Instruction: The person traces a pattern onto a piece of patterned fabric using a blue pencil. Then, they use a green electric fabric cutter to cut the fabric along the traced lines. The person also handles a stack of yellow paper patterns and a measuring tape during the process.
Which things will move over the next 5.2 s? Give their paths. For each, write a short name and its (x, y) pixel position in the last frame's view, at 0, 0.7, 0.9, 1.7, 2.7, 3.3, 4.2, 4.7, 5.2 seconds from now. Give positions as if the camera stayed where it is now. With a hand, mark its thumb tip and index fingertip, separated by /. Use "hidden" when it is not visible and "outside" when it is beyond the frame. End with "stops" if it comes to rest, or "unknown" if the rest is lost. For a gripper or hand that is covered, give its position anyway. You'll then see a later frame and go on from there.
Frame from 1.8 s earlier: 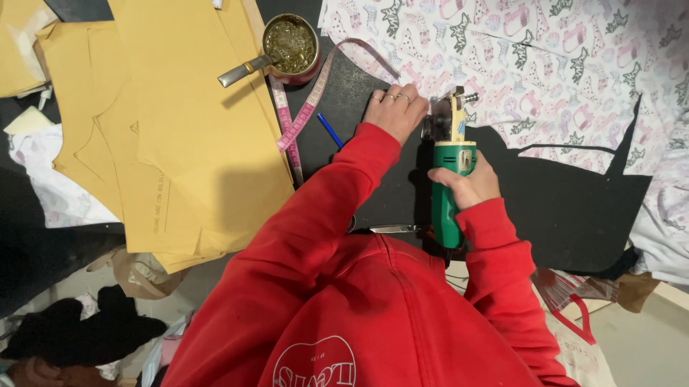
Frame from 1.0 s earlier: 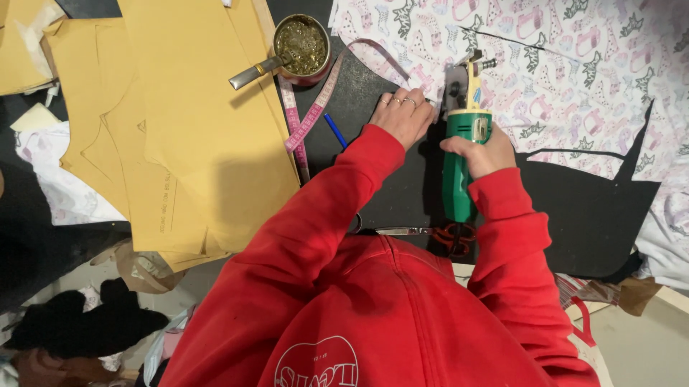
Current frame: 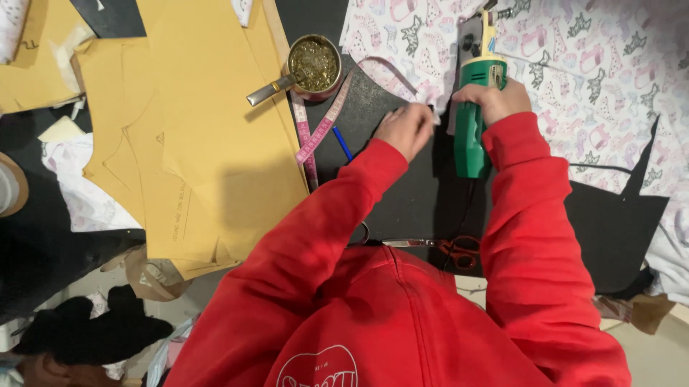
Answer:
green electric fabric cutter: (479, 84) (564, 140) (549, 103) (512, 68) (609, 243) (586, 244) (595, 257) stops
small cut piece of patterned fabric: (571, 118) (498, 138) (518, 149) (519, 141) (484, 181) (431, 184) (427, 179) stops
blue pen: (343, 144) (343, 144) (343, 144) (343, 144) (343, 144) (343, 144) (327, 132) (452, 158) (472, 185)
stack of yellow paper patterns: (199, 138) (199, 138) (199, 138) (199, 138) (199, 138) (199, 138) (199, 138) (183, 162) (179, 152)
left hand: (430, 127)/(425, 120) (448, 133)/(423, 112) (445, 138)/(431, 132) (450, 149)/(436, 144) (407, 215)/(427, 173) (451, 218)/(436, 197) (323, 255)/(322, 247) (223, 223)/(215, 220) (224, 194)/(228, 192)
right hand: (463, 95)/(470, 96) (552, 168)/(573, 117) (548, 137)/(557, 86) (522, 97)/(506, 60) (578, 250)/(620, 251) (556, 243)/(618, 241) (331, 173)/(352, 155) (409, 196)/(416, 186) (427, 212)/(436, 204)

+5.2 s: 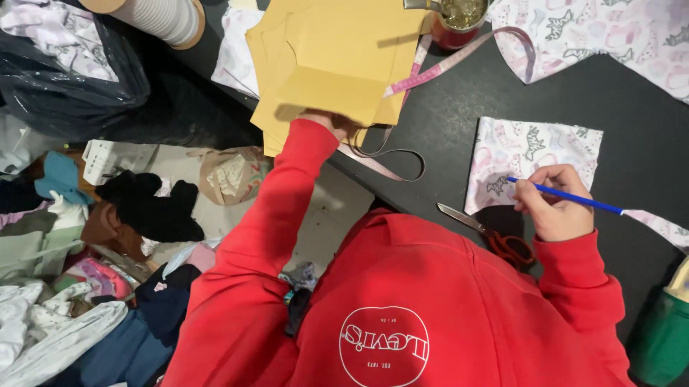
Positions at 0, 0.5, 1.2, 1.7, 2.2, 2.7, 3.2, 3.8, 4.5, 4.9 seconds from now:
blue pen: (565, 196) (568, 197) (564, 201) (627, 212) (590, 257) (659, 240) (601, 260) (577, 249) (641, 252) (645, 251)
roll of masking tape: hidden hidden hidden (468, 201) (549, 230) (565, 238) (573, 237) (579, 239) (567, 249) (575, 247)
stack of yellow paper patterns: (328, 67) (329, 74) (334, 75) (341, 77) stops
left hand: (342, 114)/(342, 118) (366, 126)/(365, 126) (366, 114)/(357, 103) (423, 222)/(430, 214) (494, 248)/(524, 237) (514, 254)/(536, 242) (520, 241)/(540, 248) (535, 263)/(535, 269) (523, 243)/(508, 262) (523, 246)/(511, 262)
right hand: (522, 185)/(534, 181) (524, 184)/(537, 181) (520, 190)/(530, 184) (562, 207)/(565, 200) (539, 227)/(538, 212) (612, 235)/(618, 231) (559, 235)/(555, 227) (548, 231)/(549, 218) (564, 229)/(573, 250) (564, 227)/(572, 248)

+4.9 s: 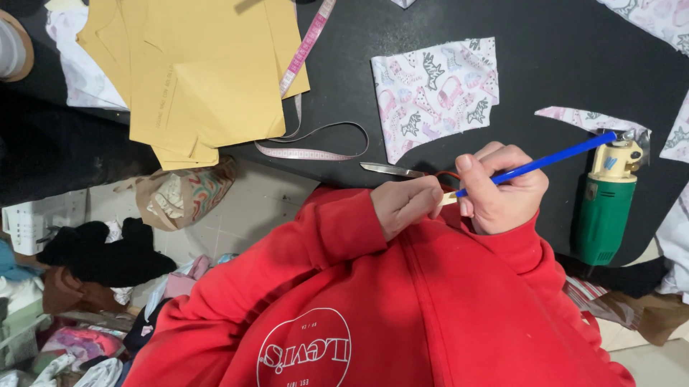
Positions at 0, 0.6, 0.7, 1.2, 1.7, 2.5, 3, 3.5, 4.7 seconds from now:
small cut piece of patterned fabric: (434, 92) (434, 92) (434, 92) (434, 92) (432, 100) (410, 92) (214, 91) outside outside
blue pen: (535, 164) (470, 209) (466, 207) (467, 199) (466, 112) (540, 131) (501, 138) (488, 148) (603, 131)
roll of masking tape: (446, 198) (411, 164) (408, 161) (416, 167) (291, 92) (281, 103) stops
left hand: (432, 194)/(428, 213) (423, 182)/(415, 186) (421, 177)/(413, 180) (417, 166)/(413, 163) (316, 111)/(315, 79) (394, 98)/(403, 94) (159, 89)/(161, 77) outside (359, 74)/(358, 53)
right hand: (465, 160)/(479, 179) (439, 172)/(440, 157) (441, 167)/(441, 157) (441, 161)/(445, 162) (449, 110)/(463, 102) (508, 111)/(519, 110) (468, 124)/(479, 113) (468, 134)/(479, 124) (608, 102)/(619, 91)

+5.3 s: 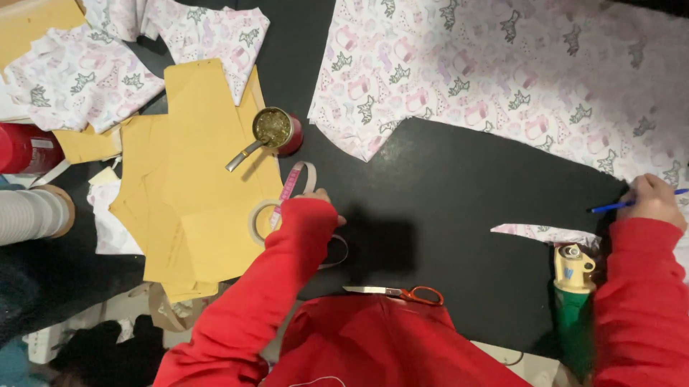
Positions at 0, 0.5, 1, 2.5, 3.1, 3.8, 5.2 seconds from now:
large patterned fabric sheet: (506, 75) (519, 88) (568, 114) (524, 114) (530, 113) (435, 134) (435, 134)
blue pen: (630, 202) (658, 217) (688, 234) (578, 104) (591, 120) (439, 251) (424, 272)
stack of yellow paper patterns: (194, 183) (194, 183) (194, 183) (194, 183) (194, 183) (194, 183) (180, 215)
left hand: (341, 217)/(321, 195) (373, 154)/(374, 148) (396, 236)/(401, 221) (449, 62)/(447, 46) (470, 146)/(462, 98) (349, 258)/(351, 242) (229, 235)/(195, 229)

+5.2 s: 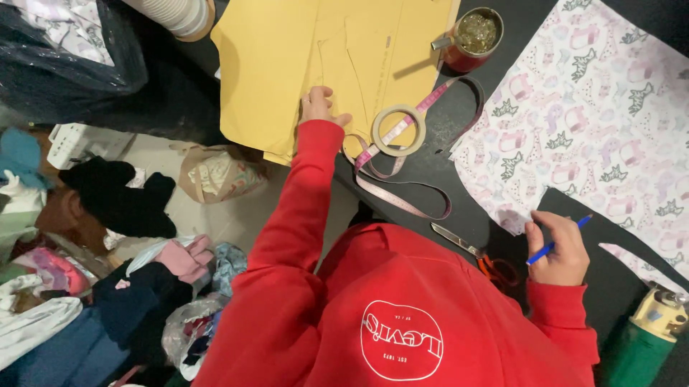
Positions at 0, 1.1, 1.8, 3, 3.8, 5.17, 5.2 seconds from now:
blue pen: (557, 242) (545, 240) (553, 234) (537, 226) (574, 258) (600, 187) (600, 187)
stack of yellow paper patterns: (323, 70) (323, 63) (304, 57) (306, 35) stops
small labeled yellow paper pattern: hidden hidden (430, 20) (390, 150) (535, 200) (564, 127) (565, 126)
left hand: (349, 118)/(325, 93) (341, 85)/(317, 34) (294, 41)/(269, 7) (425, 173)/(428, 174) (487, 183)/(487, 163) (503, 110)/(522, 96) (502, 111)/(522, 96)
right hand: (531, 224)/(537, 219) (520, 225)/(527, 216) (527, 220)/(534, 210) (517, 208)/(519, 191) (562, 232)/(581, 235) (578, 177)/(591, 169) (578, 176)/(591, 169)

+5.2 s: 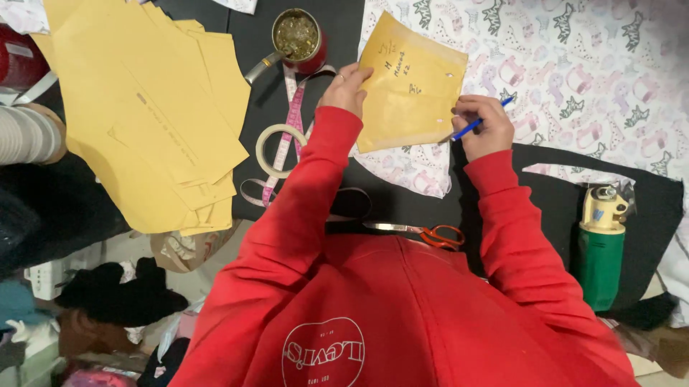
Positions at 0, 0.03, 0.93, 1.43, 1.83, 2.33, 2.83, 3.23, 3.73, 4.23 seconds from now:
blue pen: (479, 120) (479, 120) (515, 88) (474, 135) (476, 146) (475, 143) (470, 137) (471, 136) (475, 172) (579, 193)
stack of yellow paper patterns: (151, 113) (151, 113) (151, 113) (151, 113) (151, 113) (151, 113) (151, 113) (151, 113) (151, 113) (142, 142)
small labeled yellow paper pattern: (411, 86) (412, 85) (457, 66) (418, 92) (415, 97) (415, 97) (421, 86) (415, 91) (396, 164) (523, 187)
left hand: (361, 90)/(368, 70) (361, 92)/(368, 70) (362, 106)/(340, 90) (351, 130)/(354, 100) (351, 130)/(354, 105) (357, 131)/(359, 105) (364, 123)/(366, 96) (365, 117)/(360, 90) (346, 185)/(343, 177) (186, 173)/(127, 179)
right hand: (457, 119)/(462, 108) (457, 119)/(462, 108) (514, 81)/(550, 38) (461, 124)/(479, 104) (457, 137)/(466, 122) (466, 133)/(468, 118) (469, 127)/(472, 108) (467, 126)/(468, 112) (453, 161)/(472, 138) (561, 181)/(553, 187)

